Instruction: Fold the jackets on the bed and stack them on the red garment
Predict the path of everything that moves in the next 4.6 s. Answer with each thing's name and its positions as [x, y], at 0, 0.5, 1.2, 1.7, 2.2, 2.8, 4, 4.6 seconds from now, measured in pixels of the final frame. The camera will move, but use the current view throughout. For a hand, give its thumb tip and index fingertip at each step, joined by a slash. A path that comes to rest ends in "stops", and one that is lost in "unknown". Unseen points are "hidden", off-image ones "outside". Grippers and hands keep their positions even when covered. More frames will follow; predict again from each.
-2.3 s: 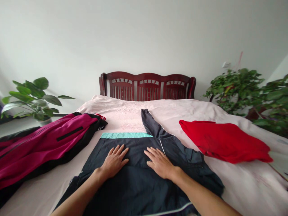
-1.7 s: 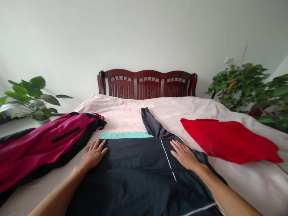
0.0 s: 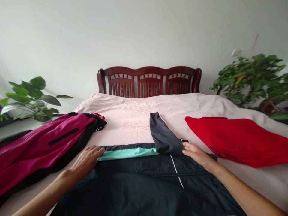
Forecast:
dark navy jacket with white piping: [146, 177] [149, 180] [149, 175] [151, 177] [150, 179] [149, 183] [144, 183] [143, 188]
left hand: [95, 157]/[101, 157] [124, 169]/[130, 159] [136, 159]/[140, 158] [142, 135]/[153, 142] [129, 150]/[133, 142] [107, 150]/[107, 148] [98, 148]/[96, 152] [95, 152]/[94, 150]
right hand: [180, 149]/[177, 147] [179, 155]/[176, 153] [165, 132]/[161, 130] [184, 160]/[172, 156] [178, 163]/[171, 155] [176, 152]/[179, 158] [171, 148]/[170, 149] [169, 163]/[167, 166]

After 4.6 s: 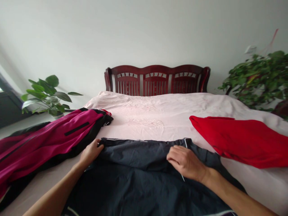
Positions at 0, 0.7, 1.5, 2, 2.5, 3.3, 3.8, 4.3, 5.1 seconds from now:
dark navy jacket with white piping: [146, 179] [147, 177] [150, 177] [153, 178] [157, 180] [150, 178] [147, 175] [139, 160] [140, 160]
left hand: [103, 145]/[102, 143] [113, 143]/[116, 137] [150, 163]/[155, 165] [149, 170]/[156, 172] [154, 180]/[160, 179] [114, 149]/[115, 141] [102, 152]/[101, 149] [94, 146]/[90, 136] [102, 153]/[105, 144]
right hand: [171, 158]/[169, 160] [175, 165]/[170, 169] [188, 150]/[185, 150] [177, 153]/[177, 151] [172, 142]/[173, 146] [205, 148]/[204, 142] [204, 154]/[205, 150] [183, 129]/[182, 123] [168, 135]/[168, 136]

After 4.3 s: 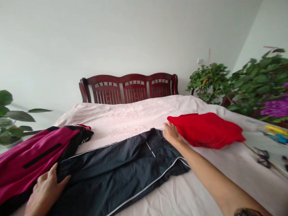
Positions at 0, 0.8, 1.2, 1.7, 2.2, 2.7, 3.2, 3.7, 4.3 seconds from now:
left hand: [70, 169]/[63, 159] [82, 175]/[85, 163] [85, 173]/[86, 162] [95, 159]/[98, 154] [141, 141]/[139, 139] [135, 139]/[135, 136] [94, 159]/[98, 150] [59, 178]/[62, 171] [64, 199]/[63, 193]
right hand: [162, 129]/[161, 124] [151, 138]/[151, 139] [139, 144]/[137, 136] [138, 152]/[136, 153] [134, 163]/[133, 162] [135, 156]/[132, 155] [134, 157]/[136, 145] [135, 156]/[137, 145] [142, 166]/[142, 154]

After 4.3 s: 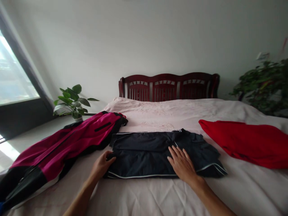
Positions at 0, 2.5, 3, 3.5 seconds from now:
dark navy jacket with white piping: [158, 155] [158, 162] stops
right hand: [169, 156]/[169, 147] [172, 152]/[167, 152] [172, 146]/[169, 140] [172, 147]/[174, 139]

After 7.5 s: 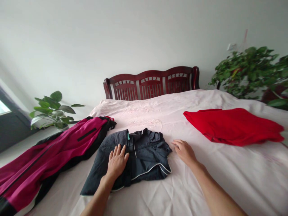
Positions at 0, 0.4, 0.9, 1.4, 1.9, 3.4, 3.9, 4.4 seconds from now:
dark navy jacket with white piping: [131, 157] [131, 157] [131, 157] [131, 157] [131, 157] [127, 162] [133, 154] [154, 144]
left hand: [127, 154]/[125, 146] [126, 160]/[125, 150] [124, 184]/[122, 164] [121, 180]/[123, 165] [126, 178]/[128, 163] [101, 158]/[101, 158] [106, 149]/[108, 143] [164, 155]/[161, 142]
right hand: [176, 146]/[171, 143] [177, 145]/[171, 142] [177, 145]/[172, 143] [177, 145]/[172, 143] [177, 145]/[171, 143] [125, 155]/[126, 146] [119, 149]/[122, 143] [163, 135]/[154, 140]

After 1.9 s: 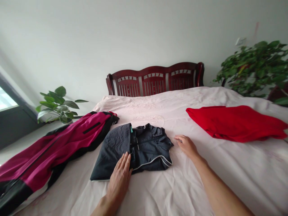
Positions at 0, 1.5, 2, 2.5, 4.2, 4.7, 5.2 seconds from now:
dark navy jacket with white piping: [133, 150] [130, 154] [136, 147] [156, 139] [153, 121] [155, 151] [154, 152]
left hand: [129, 168]/[131, 155] [106, 150]/[106, 150] [111, 142]/[112, 136] [166, 148]/[163, 136] [131, 140]/[141, 127] [135, 155]/[137, 149] [133, 140]/[131, 141]
right hand: [178, 140]/[173, 138] [128, 148]/[129, 140] [123, 142]/[125, 137] [165, 129]/[156, 135] [166, 114]/[164, 114] [180, 132]/[176, 133] [170, 135]/[169, 137]

